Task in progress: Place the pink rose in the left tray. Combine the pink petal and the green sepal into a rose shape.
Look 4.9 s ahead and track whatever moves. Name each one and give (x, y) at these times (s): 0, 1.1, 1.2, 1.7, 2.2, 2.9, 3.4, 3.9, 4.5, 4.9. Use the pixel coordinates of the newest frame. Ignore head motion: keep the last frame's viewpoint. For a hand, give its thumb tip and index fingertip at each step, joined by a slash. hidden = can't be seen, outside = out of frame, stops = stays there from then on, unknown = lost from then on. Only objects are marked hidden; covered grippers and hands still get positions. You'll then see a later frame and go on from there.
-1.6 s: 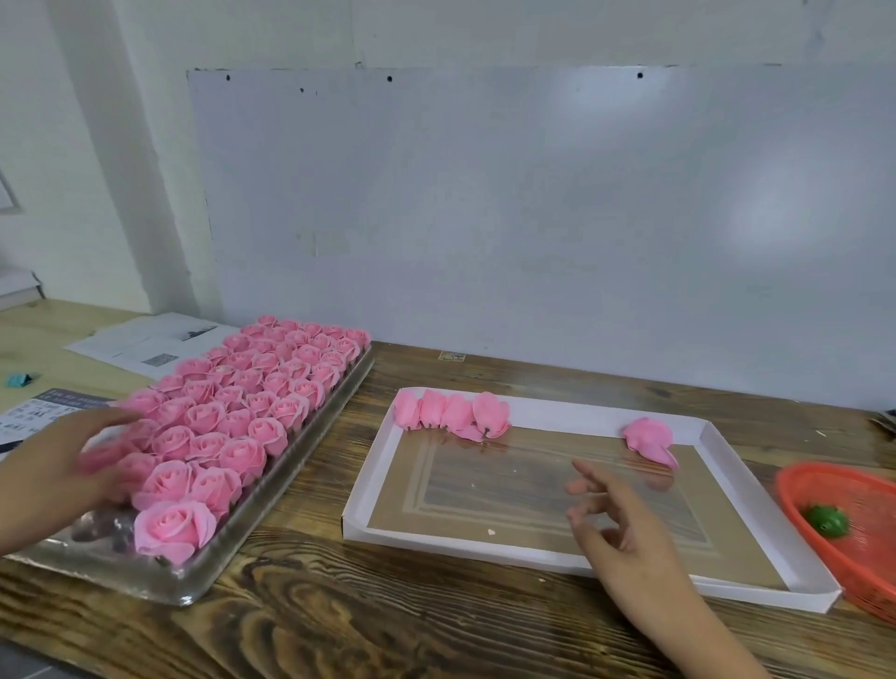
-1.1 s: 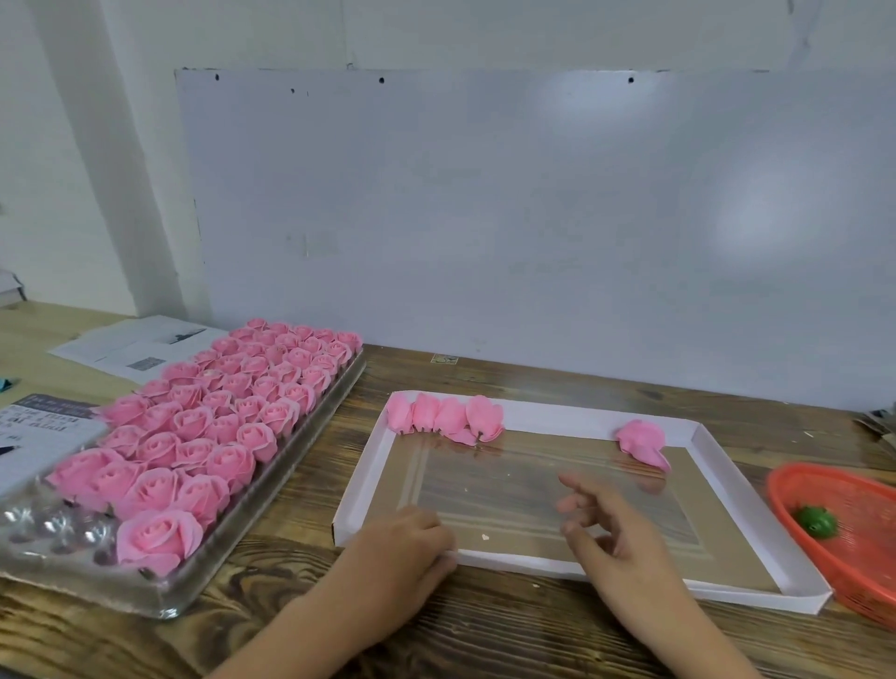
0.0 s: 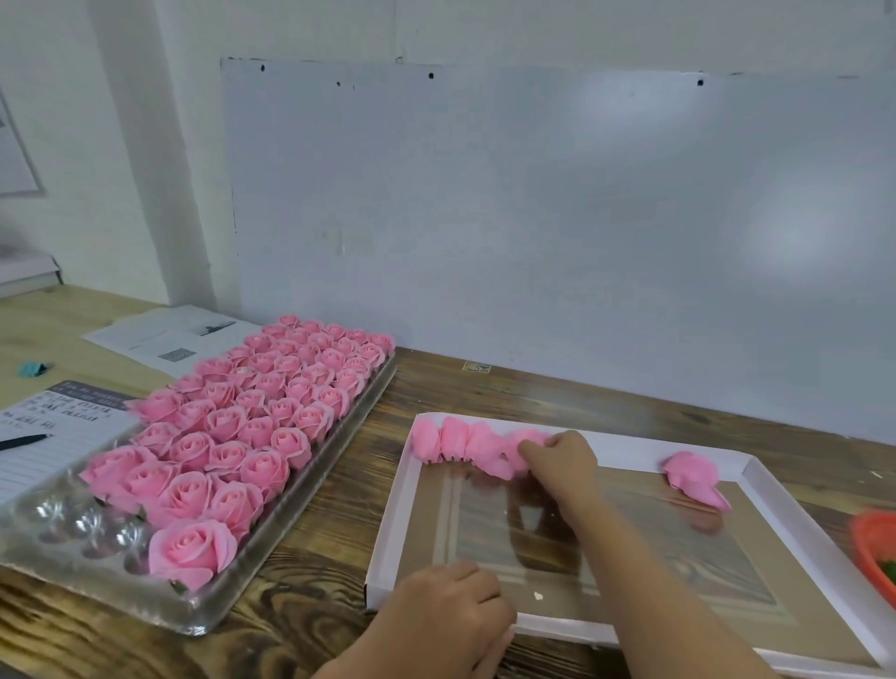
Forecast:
pink rose bud: (525, 449) (569, 524) (573, 535) (578, 542) (573, 538) (568, 541) (565, 546) (571, 540) (575, 539) (582, 557)
left hand: (508, 656)/(486, 651) (617, 515)/(609, 510) (618, 510)/(615, 506) (612, 513)/(601, 498) (578, 498)/(593, 512) (532, 483)/(538, 532) (530, 482)/(540, 529) (533, 484)/(546, 527) (538, 488)/(550, 531) (560, 495)/(563, 542)
right hand: (528, 452)/(542, 464) (573, 555)/(550, 513) (576, 556)/(539, 517) (576, 554)/(532, 524) (576, 509)/(535, 571) (554, 539)/(549, 545) (550, 554)/(544, 528) (548, 548)/(545, 518) (553, 541)/(544, 522) (575, 512)/(563, 565)

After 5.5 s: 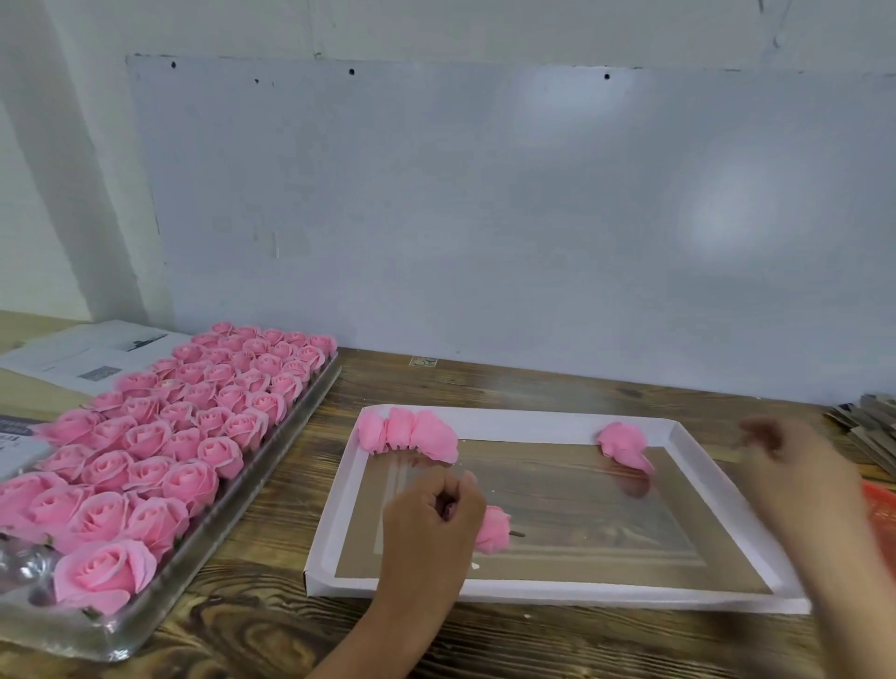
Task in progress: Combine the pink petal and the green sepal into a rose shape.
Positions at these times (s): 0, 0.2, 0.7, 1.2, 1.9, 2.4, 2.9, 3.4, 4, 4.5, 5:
pink rose bud: (491, 529) (491, 528) (490, 528) (488, 525) (485, 522) (471, 506) (463, 502) (464, 508) (468, 528) (488, 495) (497, 501)
green sepal: hidden hidden hidden hidden (843, 451) (511, 497) (486, 498) (480, 505) (482, 521) (517, 511) (505, 537)
left hand: (468, 475)/(469, 522) (468, 476)/(471, 521) (466, 474)/(466, 519) (463, 474)/(464, 518) (458, 472)/(459, 518) (439, 466)/(436, 512) (432, 462)/(438, 504) (439, 467)/(445, 512) (459, 469)/(458, 521) (492, 491)/(503, 479) (500, 501)/(477, 428)
right hand: (750, 457)/(735, 436) (798, 527)/(784, 524) (796, 482)/(808, 518) (814, 509)/(819, 501) (855, 462)/(832, 443) (522, 501)/(489, 495) (489, 518)/(480, 483) (474, 525)/(477, 489) (465, 541)/(467, 499) (490, 521)/(495, 478) (514, 540)/(490, 512)

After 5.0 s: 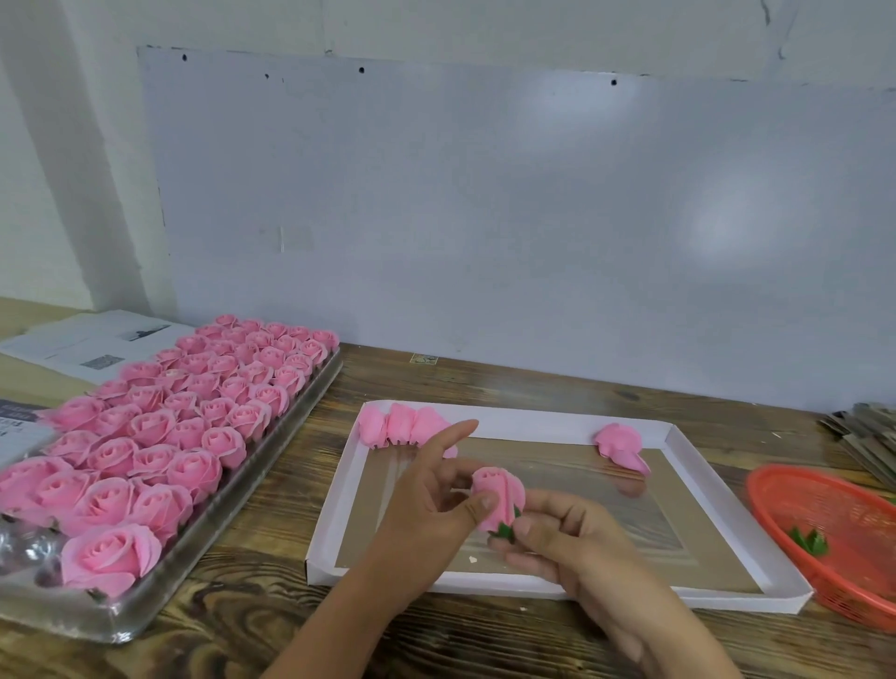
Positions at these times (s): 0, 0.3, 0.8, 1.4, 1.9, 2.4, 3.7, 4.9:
pink rose bud: (497, 496) (504, 488) (509, 496) (497, 508) (475, 523) (486, 511) (517, 479) hidden
green sepal: (505, 529) hidden hidden hidden hidden hidden (524, 506) hidden
left hand: (500, 495)/(479, 424) (535, 521)/(486, 417) (519, 485)/(518, 456) (540, 530)/(534, 481) (529, 505)/(542, 518) (520, 486)/(528, 466) (545, 524)/(523, 456) unknown
right hand: (514, 533)/(489, 506) (504, 529)/(493, 493) (490, 532)/(486, 498) (493, 538)/(472, 500) (476, 558)/(459, 531) (475, 553)/(460, 516) (500, 521)/(500, 476) unknown

